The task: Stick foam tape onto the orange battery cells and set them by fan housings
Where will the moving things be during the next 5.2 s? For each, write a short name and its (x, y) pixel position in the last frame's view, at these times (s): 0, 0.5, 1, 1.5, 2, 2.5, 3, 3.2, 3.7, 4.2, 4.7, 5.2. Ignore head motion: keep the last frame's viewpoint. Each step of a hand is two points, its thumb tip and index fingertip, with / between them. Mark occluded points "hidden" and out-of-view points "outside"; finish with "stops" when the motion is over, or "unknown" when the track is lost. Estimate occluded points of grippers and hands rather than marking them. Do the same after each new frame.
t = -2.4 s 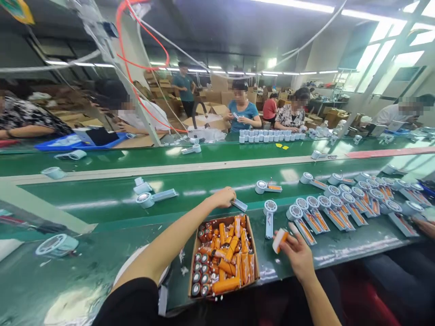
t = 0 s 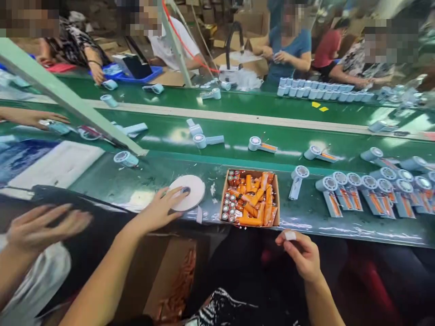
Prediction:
white foam tape roll: (186, 192) (201, 201) (176, 189) (205, 194) (232, 204) (241, 212) (243, 210) (251, 206) (268, 242) (206, 197) stops
orange battery cell: hidden hidden (248, 199) (270, 187) (277, 202) (268, 199) (276, 211) (284, 207) (361, 191) (297, 231) (283, 249) (283, 252)
left hand: (178, 209)/(185, 194) (191, 215)/(192, 205) (192, 207)/(181, 192) (203, 213)/(204, 197) (215, 217)/(230, 213) (222, 222)/(240, 218) (219, 218)/(241, 218) (225, 216)/(250, 218) (238, 243)/(257, 241) (229, 218)/(237, 210) (266, 242)/(277, 247) (270, 243)/(273, 248)
right hand: (282, 244)/(277, 244) (208, 258)/(208, 246) (247, 203)/(250, 196) (267, 193)/(267, 186) (271, 211)/(275, 195) (268, 212)/(264, 204) (268, 218)/(268, 196) (275, 211)/(278, 190) (343, 197)/(347, 189) (281, 234)/(299, 211) (269, 265)/(283, 225) (267, 270)/(275, 222)

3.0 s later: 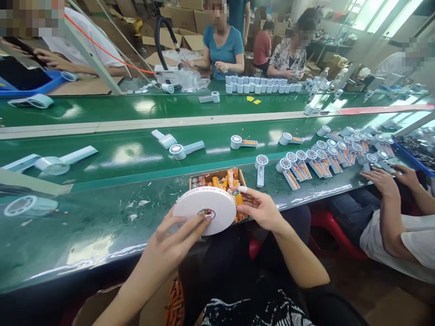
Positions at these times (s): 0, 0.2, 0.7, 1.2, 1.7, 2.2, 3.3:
white foam tape roll: (205, 211) (211, 205) (236, 231) (162, 213) stops
orange battery cell: (239, 201) (244, 194) (292, 162) (256, 212) (252, 230) (252, 232) (286, 218)
light blue fan housing: (261, 168) (261, 168) (261, 168) (261, 168) (261, 168) (261, 168) (262, 155)
left hand: (189, 229)/(211, 220) (195, 224)/(220, 217) (215, 245)/(232, 234) (200, 224)/(207, 214) (243, 231)/(253, 232) (244, 231)/(249, 235) (253, 160)/(255, 155)
right hand: (236, 210)/(233, 189) (241, 201)/(240, 181) (288, 170)/(291, 163) (252, 219)/(261, 194) (249, 251)/(253, 211) (249, 256)/(247, 211) (288, 219)/(285, 205)

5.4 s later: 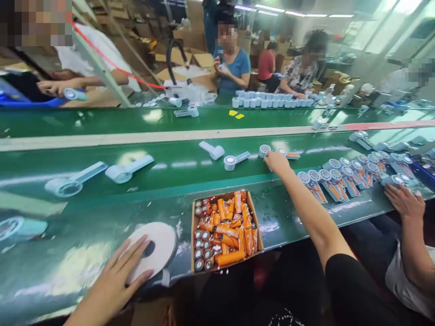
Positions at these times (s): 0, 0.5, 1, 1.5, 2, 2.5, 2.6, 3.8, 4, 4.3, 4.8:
white foam tape roll: (150, 249) (159, 274) (165, 264) (171, 254) (174, 250) (185, 247) (189, 247) (151, 244) (137, 248) (133, 241) (133, 241)
orange battery cell: hidden hidden hidden hidden (230, 223) (232, 244) (235, 240) (331, 197) (313, 214) (305, 211) (299, 211)
light blue fan housing: (266, 153) (291, 154) stops
light blue fan housing: (235, 160) (235, 160) (235, 160) (235, 160) (235, 160) (235, 160) (235, 160) (235, 160) (235, 160) (235, 160) (265, 170)
left hand: (143, 266)/(151, 242) (152, 288)/(150, 283) unknown
right hand: (266, 160)/(268, 158) outside (209, 212)/(216, 208) (204, 212)/(213, 208) (231, 206)/(225, 194) (227, 240)/(244, 241) (227, 238)/(246, 239) (319, 195)/(319, 182) (301, 211)/(301, 206) (292, 209)/(292, 209) (290, 209)/(292, 199)

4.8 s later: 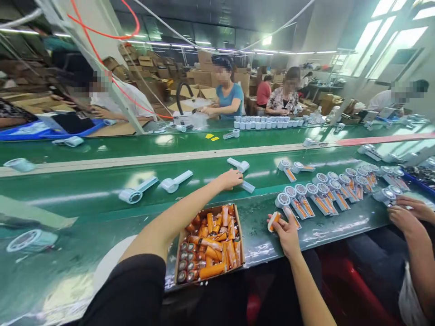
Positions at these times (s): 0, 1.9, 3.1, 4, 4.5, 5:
white foam tape roll: (114, 263) (114, 263) (124, 275) (161, 258) (174, 273) hidden
orange battery cell: (274, 222) (222, 179) stops
orange battery cell: hidden hidden hidden (196, 237) (276, 181) (266, 229)
light blue fan housing: (245, 185) (215, 181) stops
left hand: (230, 187)/(238, 186) (200, 191)/(202, 182) (138, 298)/(127, 276) (135, 289)/(164, 270) (175, 294)/(177, 268) (219, 203)/(224, 191)
right hand: (271, 222)/(275, 213) (279, 259)/(273, 253) (185, 227)/(185, 222) (188, 249)/(192, 239) (265, 192)/(270, 182) (264, 231)/(264, 221)

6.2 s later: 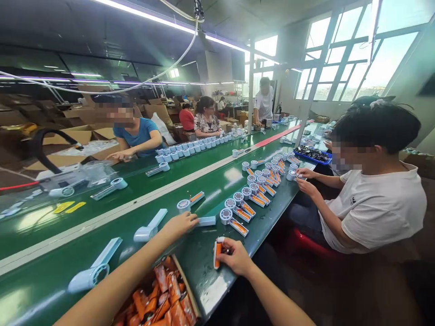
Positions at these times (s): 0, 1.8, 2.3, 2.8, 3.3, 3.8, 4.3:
orange battery cell: (218, 254) (187, 231) (168, 241) (22, 293) stops
light blue fan housing: (203, 221) (189, 224) (166, 238) outside stops
left hand: (186, 230)/(198, 226) (197, 213)/(198, 214) (178, 221)/(173, 218) (32, 324)/(15, 315) outside outside outside
right hand: (212, 260)/(212, 245) (199, 222)/(201, 222) (214, 237)/(215, 229) (239, 304)/(237, 301) outside outside (102, 322)/outside

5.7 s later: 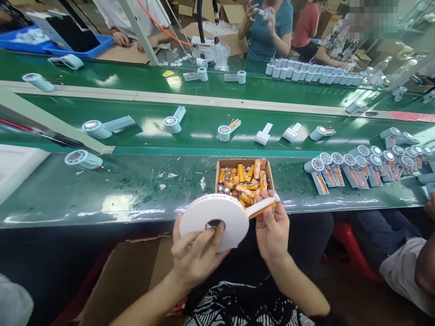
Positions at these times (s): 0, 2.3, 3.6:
white foam tape roll: (214, 224) (157, 197) (157, 197)
orange battery cell: (262, 207) hidden (271, 138)
light blue fan housing: (264, 135) (254, 144) (259, 134)
left hand: (225, 237)/(224, 224) (267, 148)/(265, 143) (266, 142)/(264, 134)

